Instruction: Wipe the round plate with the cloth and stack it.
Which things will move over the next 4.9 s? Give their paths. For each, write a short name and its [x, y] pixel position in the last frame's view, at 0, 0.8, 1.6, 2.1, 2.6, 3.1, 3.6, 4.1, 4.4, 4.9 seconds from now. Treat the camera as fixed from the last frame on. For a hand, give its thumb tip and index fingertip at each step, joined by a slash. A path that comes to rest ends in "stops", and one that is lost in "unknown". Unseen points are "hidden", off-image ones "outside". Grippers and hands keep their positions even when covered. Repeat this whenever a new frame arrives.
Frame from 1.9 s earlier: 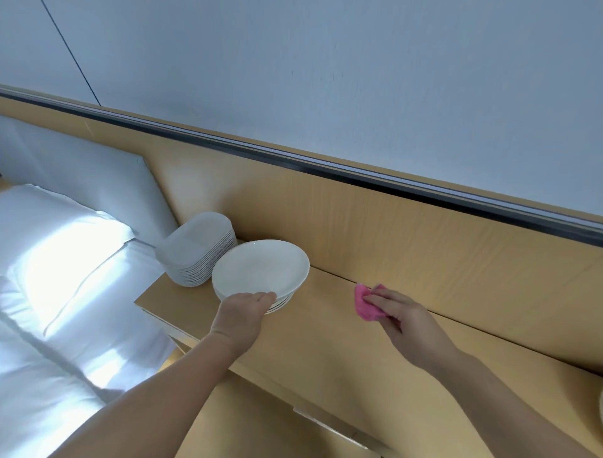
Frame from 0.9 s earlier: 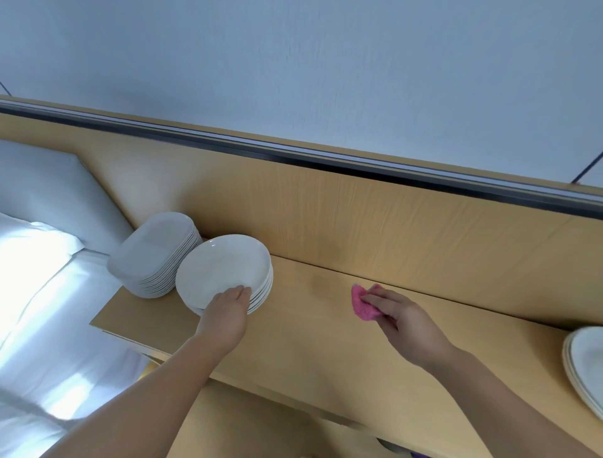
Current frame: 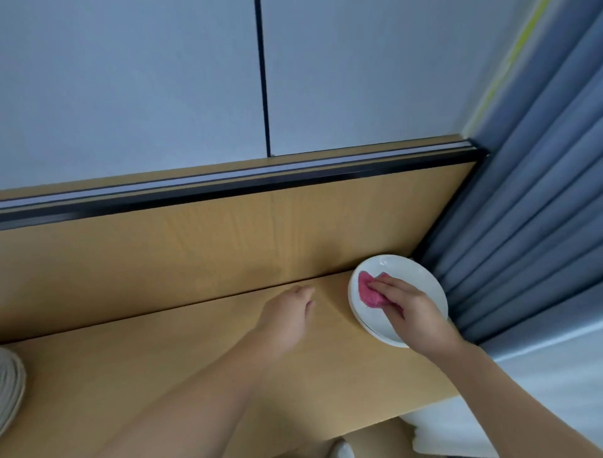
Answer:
pink cloth: [371, 289] [402, 282] [345, 289] [259, 324] [230, 323] [214, 337] [213, 366] [229, 332] [232, 328] [274, 339]
round white plate: [399, 298] [390, 304] [321, 307] [260, 348] stops
left hand: [312, 296]/[313, 282] [354, 297]/[355, 291] [270, 312]/[280, 293] [195, 367]/[204, 343] [198, 371]/[200, 345] [205, 389]/[194, 341] [205, 385]/[195, 336] [207, 417]/[201, 392] [213, 414]/[206, 418] [221, 401]/[221, 381]
right hand: [383, 302]/[367, 284] [414, 292]/[397, 278] [356, 300]/[341, 283] [271, 334]/[255, 320] [240, 331]/[224, 316] [209, 352]/[209, 330] [213, 385]/[201, 372] [252, 343]/[223, 339] [250, 339]/[224, 328] [289, 371]/[271, 343]

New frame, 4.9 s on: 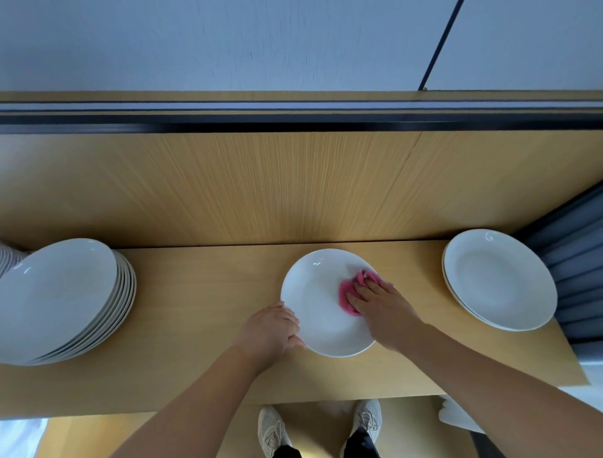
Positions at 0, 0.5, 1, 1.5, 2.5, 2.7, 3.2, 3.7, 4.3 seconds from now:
pink cloth: [355, 293] [345, 337] [319, 291] [350, 334] [392, 281] [393, 275] [400, 226] [355, 243] [290, 258]
round white plate: [332, 302] [335, 304] [335, 304] [335, 304] [332, 303] [333, 294] [358, 291] [330, 300] [306, 309]
left hand: [309, 339]/[303, 321] [314, 342]/[305, 318] [306, 342]/[294, 344] [310, 341]/[296, 334] [350, 349]/[356, 320] [354, 330]/[358, 309] [355, 259]/[354, 263] [305, 268]/[318, 273] [286, 314]/[283, 276]
right hand: [370, 326]/[352, 297] [356, 335]/[334, 333] [320, 314]/[307, 299] [355, 347]/[339, 340] [410, 285]/[391, 271] [414, 279]/[394, 266] [423, 234]/[404, 216] [376, 249]/[355, 235] [286, 282]/[279, 256]

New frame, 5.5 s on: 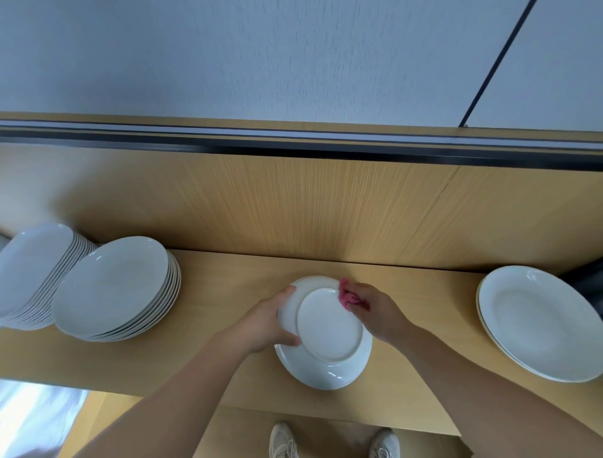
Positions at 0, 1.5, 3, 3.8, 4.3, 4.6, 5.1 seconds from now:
pink cloth: [351, 296] [358, 295] [343, 322] [329, 290] [337, 320] [368, 315] [396, 299]
round white plate: [324, 330] [330, 322] [323, 320] [327, 317] [334, 319] [333, 314] [349, 307]
left hand: [300, 342]/[294, 283] [303, 335]/[295, 289] [302, 338]/[291, 295] [306, 334]/[293, 292] [311, 333]/[299, 292] [319, 330]/[307, 289] [336, 311]/[334, 296]
right hand: [351, 304]/[343, 306] [362, 305]/[344, 290] [345, 336]/[338, 310] [322, 300]/[318, 284] [341, 340]/[324, 325] [375, 328]/[360, 320] [404, 312]/[387, 307]

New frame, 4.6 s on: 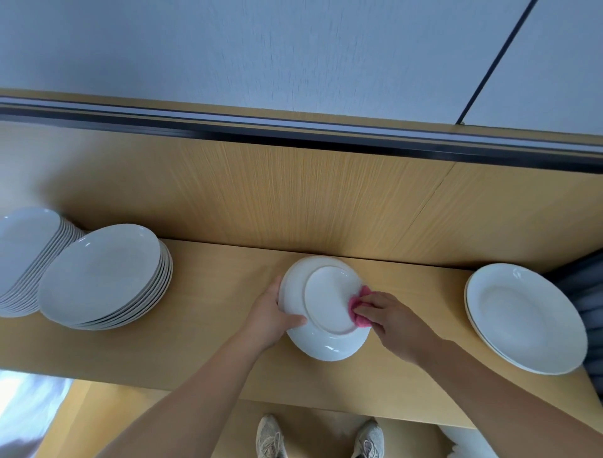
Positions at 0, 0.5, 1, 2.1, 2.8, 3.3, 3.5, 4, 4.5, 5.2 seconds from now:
pink cloth: [360, 308] [389, 292] [345, 276] [229, 277] [256, 275] [418, 282] [495, 300] [571, 323] [567, 317] [580, 317]
round white plate: [325, 307] [343, 301] [279, 261] [102, 274] [110, 269] stops
round white plate: [527, 318] [527, 318] [527, 318] [527, 318] [527, 318] [527, 318] [527, 318] [527, 318] [537, 314] [540, 310]
left hand: [312, 321]/[300, 281] [330, 303]/[328, 288] [259, 293]/[265, 268] [88, 348]/[109, 317] [146, 299]/[148, 279] [318, 268]/[321, 256] [384, 276]/[387, 261] [481, 299]/[465, 284] [476, 303]/[475, 294] [489, 297]/[477, 280]
right hand: [367, 321]/[352, 313] [396, 305]/[380, 299] [355, 286]/[337, 279] [240, 291]/[221, 283] [267, 289]/[248, 275] [425, 291]/[413, 291] [498, 311]/[487, 307] [582, 336]/[566, 328] [579, 329]/[558, 318] [584, 329]/[566, 312]

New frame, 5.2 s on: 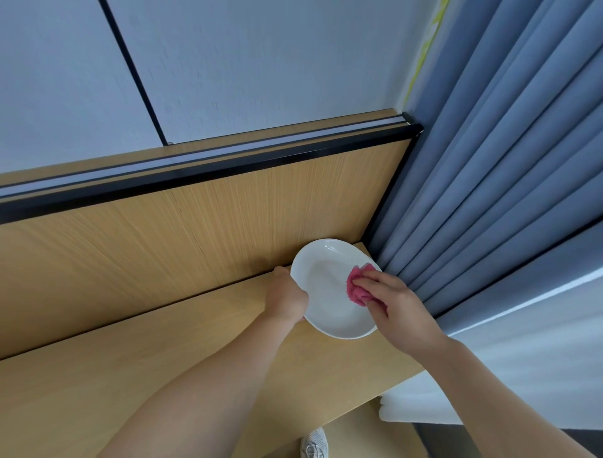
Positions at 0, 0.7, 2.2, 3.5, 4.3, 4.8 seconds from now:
pink cloth: [360, 284] [257, 308] [136, 345] [119, 387] [174, 421] [141, 356]
round white plate: [337, 288] [231, 339] [131, 395] [136, 392] [132, 394] [147, 384]
left hand: [306, 289]/[295, 276] [176, 347]/[185, 332] [99, 431]/[92, 376] [104, 439]/[88, 376] [101, 443]/[88, 372] [125, 457]/[124, 446]
right hand: [365, 294]/[351, 284] [265, 318]/[252, 319] [144, 352]/[137, 352] [95, 417]/[108, 379] [182, 427]/[169, 432] [154, 379]/[146, 365]

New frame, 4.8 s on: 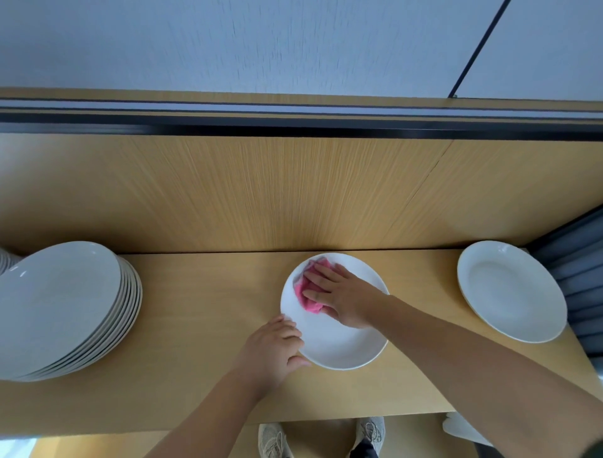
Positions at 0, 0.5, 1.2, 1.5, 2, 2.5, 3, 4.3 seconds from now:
pink cloth: [310, 286] [363, 308] [324, 286] [331, 316] [350, 350] [405, 317] [418, 311] [397, 278]
round white plate: [335, 311] [335, 310] [337, 311] [337, 310] [338, 311] [339, 310] [336, 309] [352, 313]
left hand: [311, 362]/[299, 354] [313, 359]/[299, 358] [311, 356]/[301, 347] [312, 356]/[300, 350] [315, 362]/[303, 364] [369, 360]/[353, 344] [356, 356]/[364, 322] [335, 299]/[323, 259]
right hand: [322, 309]/[310, 295] [370, 333]/[366, 326] [316, 311]/[318, 299] [332, 343]/[318, 324] [363, 364]/[351, 359] [421, 327]/[403, 315] [435, 322]/[416, 307] [411, 286]/[392, 272]

